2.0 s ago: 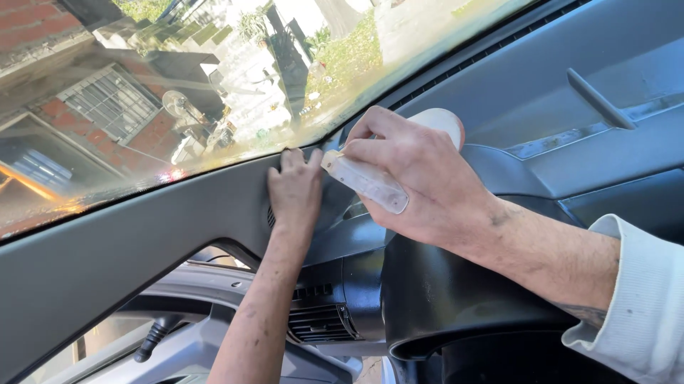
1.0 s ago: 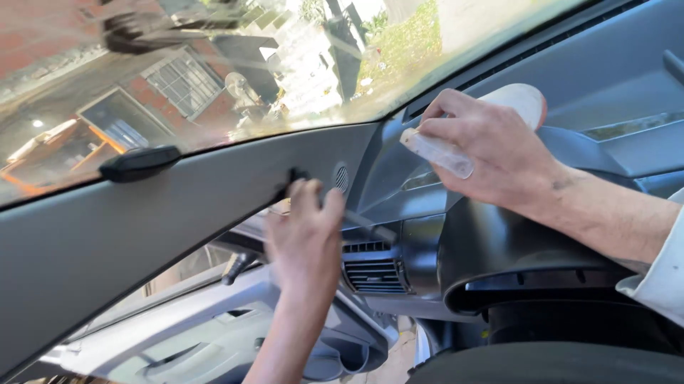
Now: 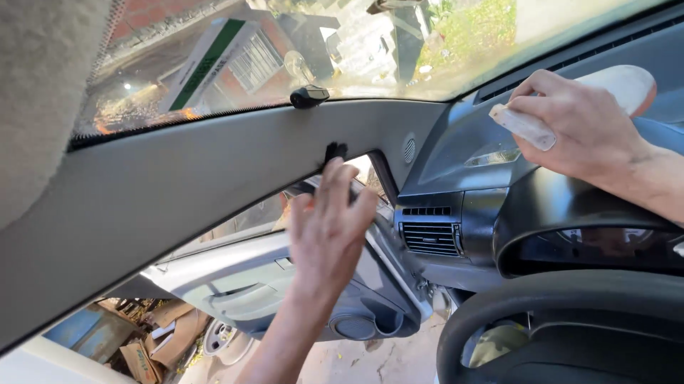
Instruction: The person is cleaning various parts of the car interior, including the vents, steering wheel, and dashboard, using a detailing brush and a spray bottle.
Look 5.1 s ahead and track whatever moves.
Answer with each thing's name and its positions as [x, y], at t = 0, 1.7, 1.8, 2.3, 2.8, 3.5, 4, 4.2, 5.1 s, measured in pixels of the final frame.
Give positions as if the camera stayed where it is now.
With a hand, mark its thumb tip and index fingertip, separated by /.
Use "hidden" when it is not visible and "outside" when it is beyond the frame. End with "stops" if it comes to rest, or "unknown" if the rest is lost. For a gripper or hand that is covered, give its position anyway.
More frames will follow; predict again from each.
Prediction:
white spray bottle: [582, 105] hidden hidden outside outside outside outside outside outside
black detailing brush: [344, 176] hidden hidden [418, 383] hidden hidden [596, 228] [567, 216] hidden
right hand: [524, 131]/[508, 120] outside unknown

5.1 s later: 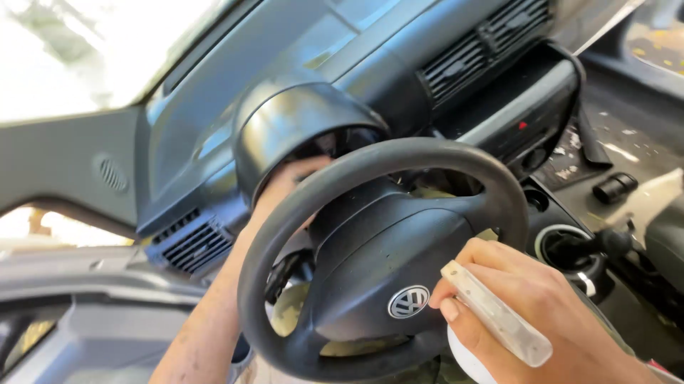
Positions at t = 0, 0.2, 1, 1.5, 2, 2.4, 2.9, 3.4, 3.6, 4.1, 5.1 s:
white spray bottle: [489, 325] [492, 335] [504, 334] [504, 338] [486, 320] [479, 335] [480, 333] [494, 345] [508, 358] [507, 353] [504, 366]
black detailing brush: hidden hidden [341, 158] [337, 192] [278, 184] [280, 187] [310, 207] [346, 163] [334, 199] [335, 205] [307, 188]
left hand: [347, 188]/[353, 185] [351, 191]/[360, 176] [331, 191]/[327, 191] [327, 230]/[329, 229] [287, 226]/[288, 226] [291, 218]/[285, 220] [298, 188]/[298, 189] [306, 171]/[314, 156] [307, 194]/[327, 170] [309, 216]/[333, 187] [320, 187]/[318, 191]
right hand: [451, 309]/[448, 311] [456, 323]/[451, 321] [470, 313]/[467, 315] [473, 320]/[467, 321] [458, 308]/[455, 310] [450, 323]/[443, 324] [447, 315]/[442, 316] [460, 333]/[452, 333] [475, 343]/[464, 342] [481, 350]/[467, 349] [475, 357]/[464, 356]

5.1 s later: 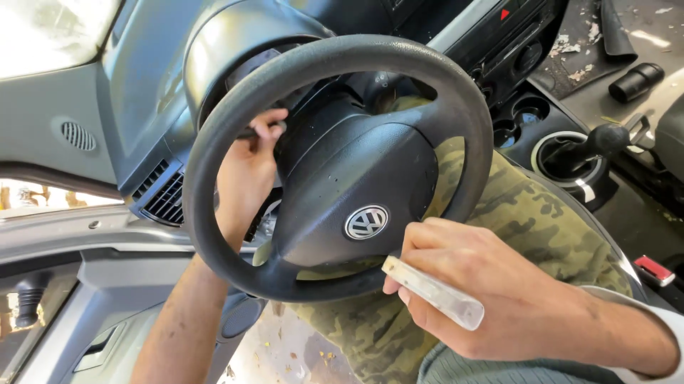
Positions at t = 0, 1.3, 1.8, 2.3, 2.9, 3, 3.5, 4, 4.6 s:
white spray bottle: [435, 297] [442, 288] [447, 292] [445, 291] [448, 306] [445, 308] [426, 320] [415, 344] [412, 361]
black detailing brush: [251, 131] [278, 138] [270, 114] [277, 161] [226, 210] [225, 223] [263, 226] hidden hidden
left hand: [267, 128]/[263, 133] [271, 140]/[279, 124] [293, 90]/[300, 90] [266, 142]/[273, 140] [247, 206]/[246, 203] [224, 233]/[226, 220] [271, 220]/[267, 215] [274, 214]/[272, 207] [307, 190]/[306, 185]
right hand: [406, 290]/[396, 289] [416, 291]/[403, 287] [421, 295]/[407, 288] [421, 297]/[405, 292] [409, 306]/[406, 303] [405, 306]/[406, 304] [396, 306]/[393, 303] [400, 326]/[385, 321] [414, 330]/[384, 309]

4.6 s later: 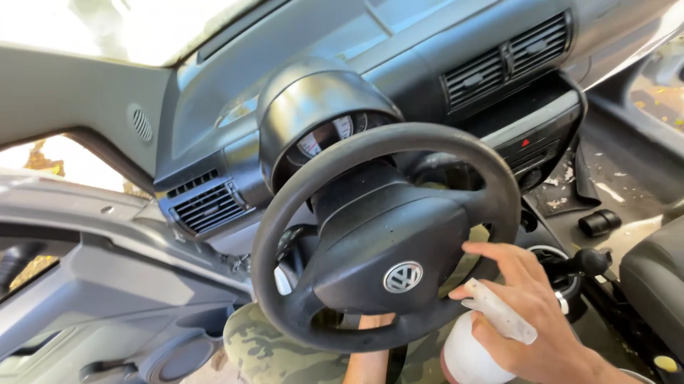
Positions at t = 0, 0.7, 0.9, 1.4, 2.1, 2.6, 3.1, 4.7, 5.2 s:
white spray bottle: [481, 343] [503, 314] [494, 350] [489, 356] [524, 308] [529, 302] [540, 317] hidden hidden
black VW steering wheel: [390, 243] [390, 243] [390, 243] [390, 243] [397, 256] [394, 250] [400, 269] [425, 264] [425, 264]
left hand: [340, 222]/[339, 217] [337, 222]/[337, 217] [336, 225]/[337, 220] [339, 262]/[340, 257] [334, 287]/[335, 280] [329, 287]/[331, 281] [339, 282]/[342, 275] unknown
right hand: [482, 319]/[460, 298] [502, 290]/[472, 257] [476, 328]/[462, 315] [476, 350]/[462, 342] [484, 254]/[453, 233] [502, 250]/[478, 239] [496, 267]/[478, 255] [465, 149]/[450, 147] [519, 203]/[506, 200]

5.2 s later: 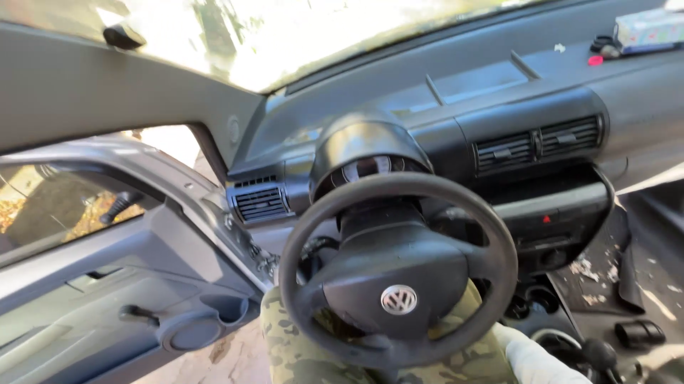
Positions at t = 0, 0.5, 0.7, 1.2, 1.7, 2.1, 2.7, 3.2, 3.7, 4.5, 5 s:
black detailing brush: hidden hidden outside outside outside outside outside outside outside outside [333, 357]
right hand: [507, 282]/[498, 276] [515, 330]/[506, 322] [520, 356]/[512, 348] outside outside outside outside outside outside outside outside

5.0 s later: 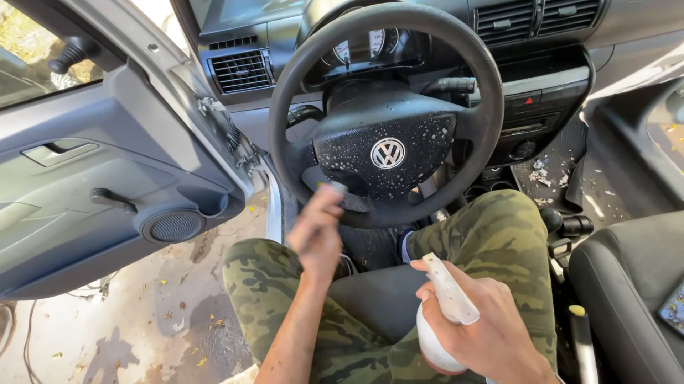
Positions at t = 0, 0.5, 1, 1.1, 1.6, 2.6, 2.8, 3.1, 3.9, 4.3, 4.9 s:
white spray bottle: [444, 322] [446, 324] [448, 317] [448, 318] [451, 321] [449, 304] [448, 303] [455, 284] [485, 251] [495, 256] [483, 249]
black detailing brush: [326, 205] [307, 207] [317, 204] [367, 231] [364, 225] [346, 182] [379, 182] [337, 154] [402, 159] [395, 169] [396, 164]
left hand: [341, 213]/[343, 223] [339, 207]/[341, 219] [347, 218]/[350, 224] [353, 228]/[355, 230] [357, 224]/[355, 228] [341, 196]/[338, 190] [352, 184]/[353, 195] [360, 182]/[365, 176] [398, 198]/[416, 182] [412, 166]/[434, 160] [441, 168]/[462, 167]
right hand: [429, 295]/[419, 260] [433, 304]/[420, 264] [436, 304]/[421, 266] [436, 303]/[422, 268] [443, 305]/[426, 268] [440, 290]/[427, 255] [441, 289]/[427, 257] [447, 277]/[435, 247] [469, 238]/[469, 223] [484, 244]/[478, 224] [476, 244]/[472, 227]

